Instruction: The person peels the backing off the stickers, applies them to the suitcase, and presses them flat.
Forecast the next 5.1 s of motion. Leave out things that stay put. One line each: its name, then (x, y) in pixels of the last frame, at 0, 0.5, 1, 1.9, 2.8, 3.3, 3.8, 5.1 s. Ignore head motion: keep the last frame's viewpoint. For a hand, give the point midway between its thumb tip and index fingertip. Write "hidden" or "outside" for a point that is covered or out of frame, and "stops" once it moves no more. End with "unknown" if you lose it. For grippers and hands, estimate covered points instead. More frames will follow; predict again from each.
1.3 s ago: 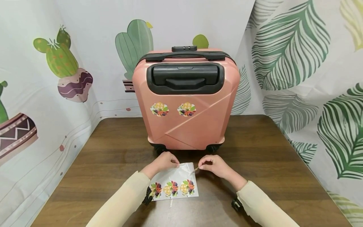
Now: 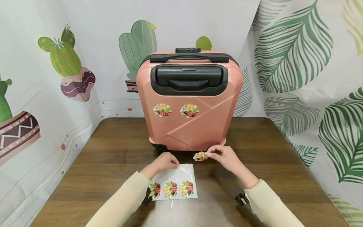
colorful fruit sticker: (200, 156) (205, 147) (212, 138) (216, 125) (217, 116) (217, 114) stops
right hand: (208, 155) (214, 146) (222, 138) (227, 126) (228, 116) (227, 115) (226, 113) (228, 111)

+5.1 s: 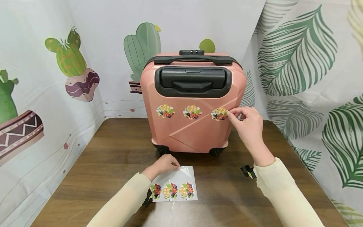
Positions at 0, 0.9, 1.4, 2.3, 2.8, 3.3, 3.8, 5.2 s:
right hand: (231, 113) (231, 113) (230, 113) (229, 120) (226, 127) (222, 137) (214, 151) (191, 163)

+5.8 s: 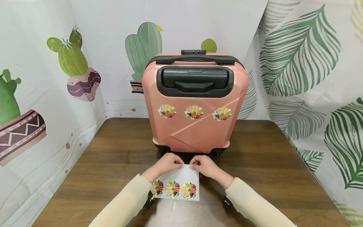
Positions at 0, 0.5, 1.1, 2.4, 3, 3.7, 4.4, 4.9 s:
white sticker backing sheet: (175, 182) (178, 183) (182, 181) (188, 179) stops
colorful fruit sticker: (157, 188) (159, 190) (165, 190) (171, 186) stops
left hand: (183, 167) (181, 168) (172, 168) (167, 175) (167, 178) stops
right hand: (192, 167) (193, 167) (199, 166) (205, 165) stops

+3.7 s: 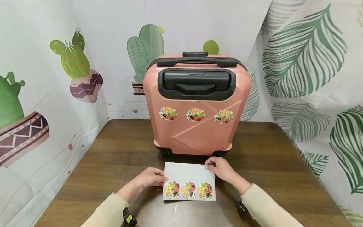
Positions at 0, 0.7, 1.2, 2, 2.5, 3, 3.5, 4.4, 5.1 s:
right hand: (207, 167) (207, 168) (206, 168) (201, 170) (187, 177) (174, 183) (169, 182) stops

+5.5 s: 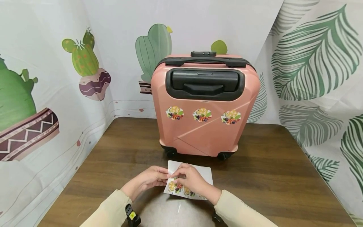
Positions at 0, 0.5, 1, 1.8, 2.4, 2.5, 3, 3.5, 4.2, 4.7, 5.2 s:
right hand: (172, 181) (172, 181) (174, 181) (173, 180) (173, 181) (173, 181) (173, 182) (173, 182) (175, 183) (178, 185) (182, 186)

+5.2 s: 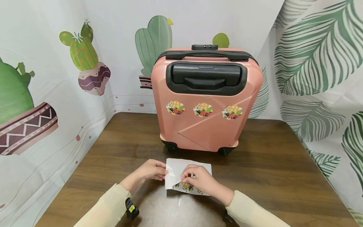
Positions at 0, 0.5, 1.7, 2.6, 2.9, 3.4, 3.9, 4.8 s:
colorful fruit sticker: (178, 184) (179, 184) (182, 184) (183, 173) (182, 166) (178, 152) (176, 141) (175, 133)
right hand: (182, 181) (183, 182) (187, 181) (190, 171) (188, 164) (186, 152) (184, 141) (180, 133)

